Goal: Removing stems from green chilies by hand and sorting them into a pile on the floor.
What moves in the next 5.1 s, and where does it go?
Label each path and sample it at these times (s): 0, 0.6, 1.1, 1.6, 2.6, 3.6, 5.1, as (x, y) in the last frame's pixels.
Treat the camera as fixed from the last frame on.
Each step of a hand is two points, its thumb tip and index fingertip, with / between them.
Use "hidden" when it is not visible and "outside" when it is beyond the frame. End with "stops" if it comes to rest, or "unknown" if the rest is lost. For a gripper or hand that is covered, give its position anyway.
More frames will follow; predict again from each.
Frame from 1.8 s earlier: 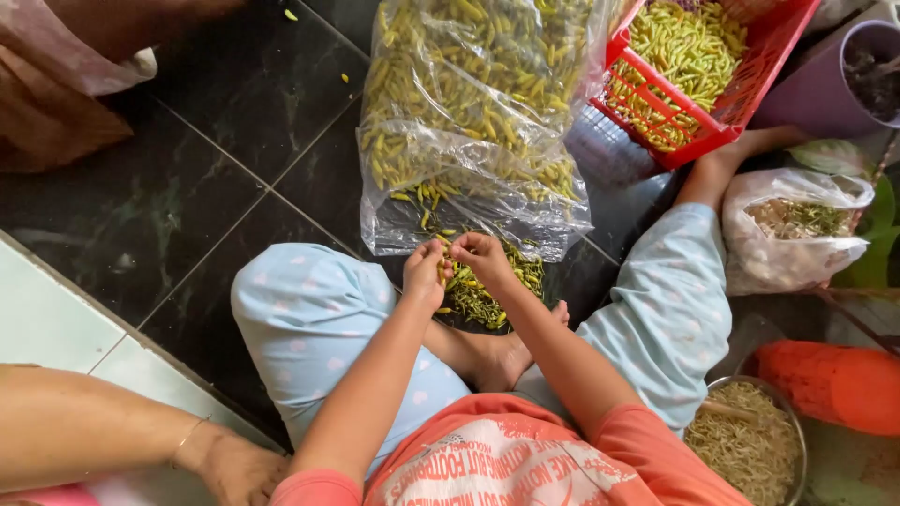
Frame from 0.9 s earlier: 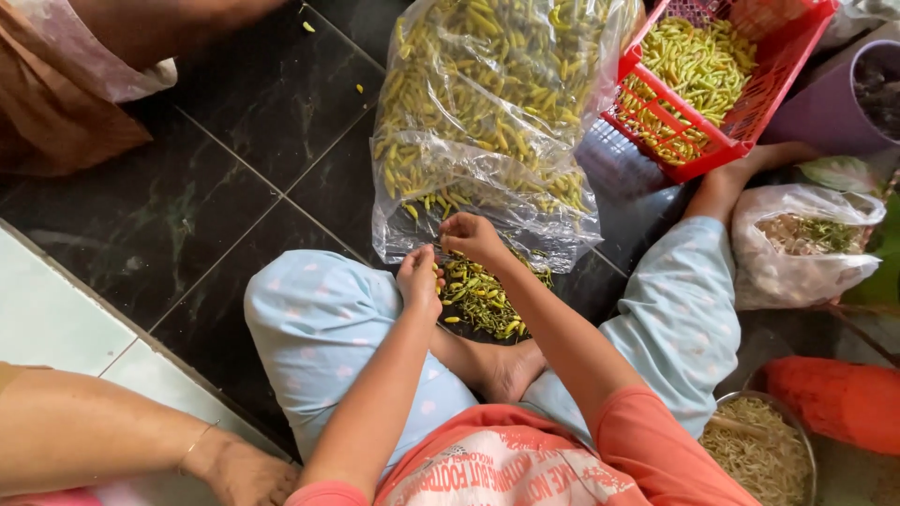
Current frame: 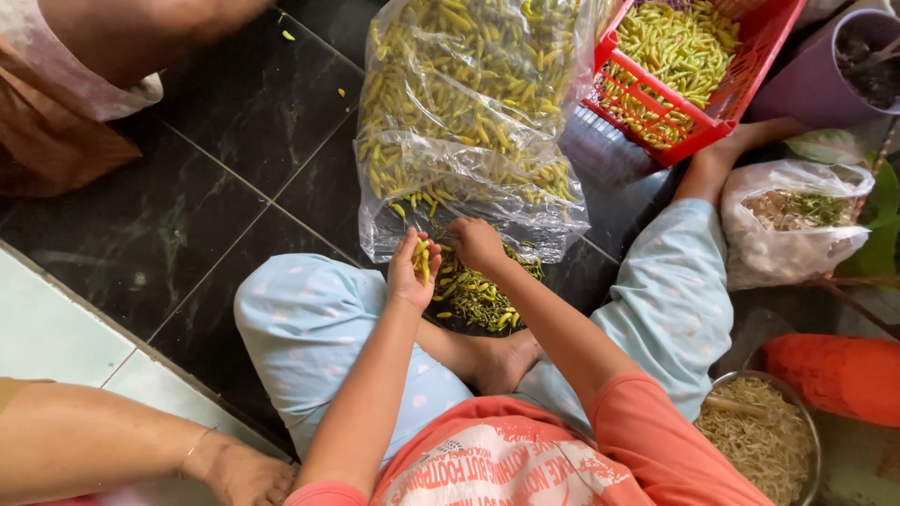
handful of green chilies: (420, 259) (441, 277) (426, 268) (434, 272) (441, 273) (431, 257) hidden
left hand: (413, 228)/(423, 234) (459, 250)/(456, 243) (426, 234)/(425, 240) (437, 236)/(437, 238) (457, 244)/(461, 245) (448, 242)/(445, 239) (394, 242)/(398, 236)
right hand: (450, 242)/(449, 235) (460, 236)/(467, 246) (448, 244)/(454, 239) (447, 237)/(447, 245) (460, 241)/(465, 239) (458, 236)/(461, 235) (767, 78)/(698, 99)

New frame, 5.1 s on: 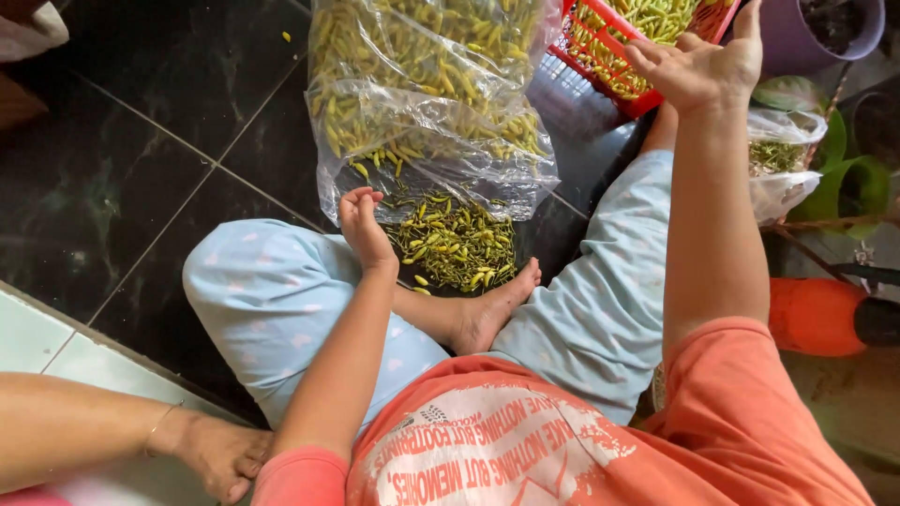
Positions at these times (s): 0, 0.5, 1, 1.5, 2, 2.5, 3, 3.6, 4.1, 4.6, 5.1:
handful of green chilies: hidden hidden hidden (412, 236) (406, 235) (428, 243) (430, 241) (419, 246) (427, 237) (409, 232) (432, 243)
left hand: (364, 200)/(368, 193) (362, 204)/(370, 200) (387, 206)/(395, 206) (391, 206)/(411, 209) (394, 209)/(402, 215) (446, 224)/(443, 227) (449, 237)/(449, 235) (429, 222)/(424, 220) (429, 214)/(426, 216) (410, 205)/(406, 211) (439, 215)/(443, 215)
right hand: (756, 4)/(679, 33) (415, 287)/(418, 290) (423, 293)/(419, 287) (414, 235)/(410, 213) (427, 264)/(432, 253) (453, 227)/(452, 219) (461, 225)/(459, 224) (446, 231)/(452, 224) (447, 222)/(448, 227) (439, 217)/(443, 215) (451, 212)/(449, 224)

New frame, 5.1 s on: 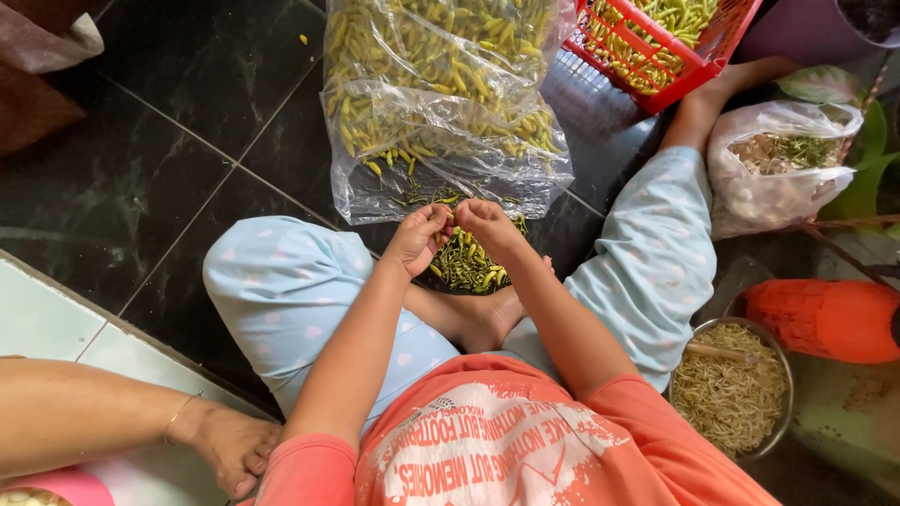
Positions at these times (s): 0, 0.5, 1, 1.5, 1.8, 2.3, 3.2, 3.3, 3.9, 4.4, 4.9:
handful of green chilies: (437, 238) (424, 232) (427, 225) (432, 224) (419, 218) (438, 226) (437, 232) (442, 236) (440, 237) (438, 226) (445, 238)
left hand: (445, 209)/(449, 210) (433, 209)/(430, 208) (456, 218)/(443, 210) (434, 200)/(435, 205) (419, 197)/(420, 197) (460, 217)/(458, 214) (451, 218)/(443, 215) (462, 219)/(457, 219) (448, 211)/(450, 217) (457, 220)/(456, 216) (464, 219)/(466, 218)
right hand: (456, 206)/(454, 218) (459, 224)/(464, 221) (450, 214)/(452, 212) (466, 221)/(463, 223) (464, 253)/(470, 252) (460, 209)/(463, 211) (466, 239)/(468, 226) (461, 226)/(466, 217) (475, 250)/(476, 244) (456, 221)/(464, 209) (508, 247)/(497, 233)

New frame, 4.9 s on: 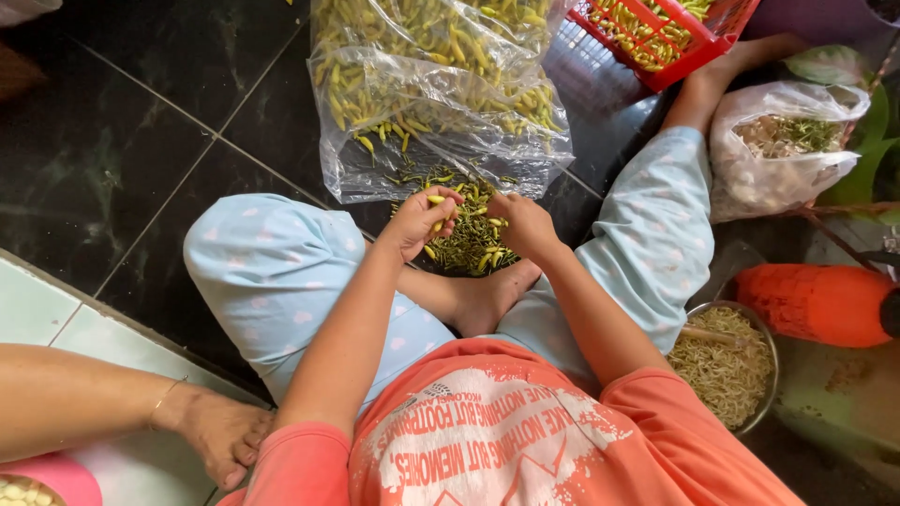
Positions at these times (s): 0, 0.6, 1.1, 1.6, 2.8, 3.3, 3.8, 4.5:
handful of green chilies: (437, 219) (423, 210) (431, 202) (420, 201) (430, 211) (430, 216) (441, 212) hidden
left hand: (457, 200)/(459, 199) (441, 186)/(434, 188) (452, 198)/(452, 194) (412, 173)/(430, 175) (445, 189)/(454, 182) (438, 184)/(440, 188) (473, 217)/(463, 210) (487, 223)/(489, 216)
right hand: (501, 229)/(490, 214) (476, 213)/(477, 204) (467, 197)/(472, 185) (467, 219)/(468, 218) (482, 211)/(479, 204) (475, 208)/(477, 197) (470, 197)/(474, 209) (468, 187)/(459, 195)

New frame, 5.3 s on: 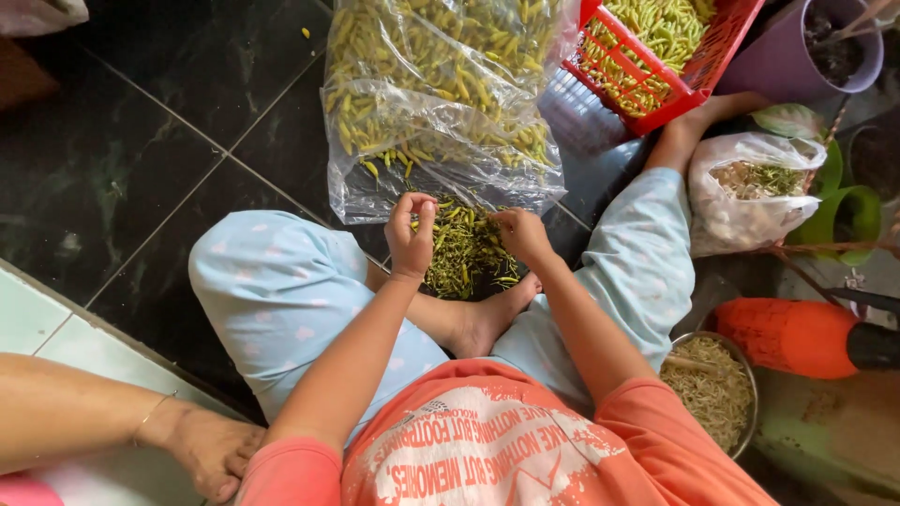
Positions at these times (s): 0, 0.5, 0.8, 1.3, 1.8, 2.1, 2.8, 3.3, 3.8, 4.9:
left hand: (429, 202)/(434, 206) (438, 209)/(438, 210) (469, 232)/(465, 226) (465, 234)/(466, 229) (450, 230)/(452, 224) (453, 227)/(448, 226) (430, 216)/(438, 224) (471, 238)/(466, 235) (468, 237)/(470, 235) (446, 211)/(447, 214)
right hand: (501, 223)/(487, 217) (493, 240)/(491, 227) (470, 241)/(469, 225) (471, 230)/(471, 234) (501, 244)/(503, 237) (490, 238)/(489, 232) (482, 263)/(489, 254) (471, 238)/(470, 230) (476, 232)/(474, 235) (446, 208)/(447, 213)

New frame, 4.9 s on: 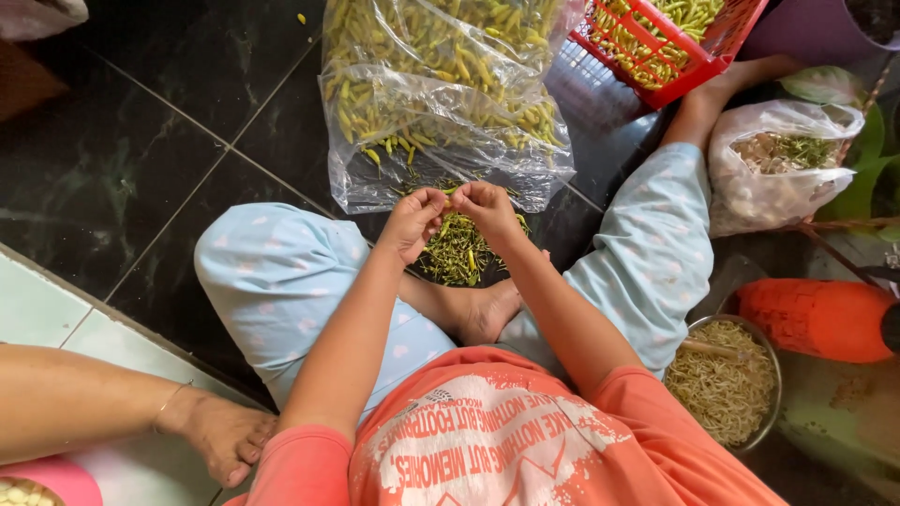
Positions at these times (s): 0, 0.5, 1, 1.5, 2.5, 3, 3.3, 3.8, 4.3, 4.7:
handful of green chilies: (429, 219) (405, 202) (423, 210) (433, 210) (426, 209) (421, 209) (419, 204) (436, 212) stops
left hand: (445, 196)/(446, 198) (402, 176)/(404, 180) (446, 195)/(439, 198) (447, 193)/(447, 195) (450, 203)/(445, 199) (426, 192)/(424, 192) (419, 180)/(422, 185) (457, 201)/(457, 203) (431, 191)/(433, 196) (459, 206)/(454, 201)
right hand: (443, 192)/(445, 198) (442, 206)/(443, 204) (442, 200)/(444, 194) (454, 191)/(453, 196) (454, 206)/(455, 201) (444, 211)/(447, 208) (449, 198)/(452, 200) (460, 192)/(464, 200) (523, 215)/(526, 209) (479, 201)/(477, 194)

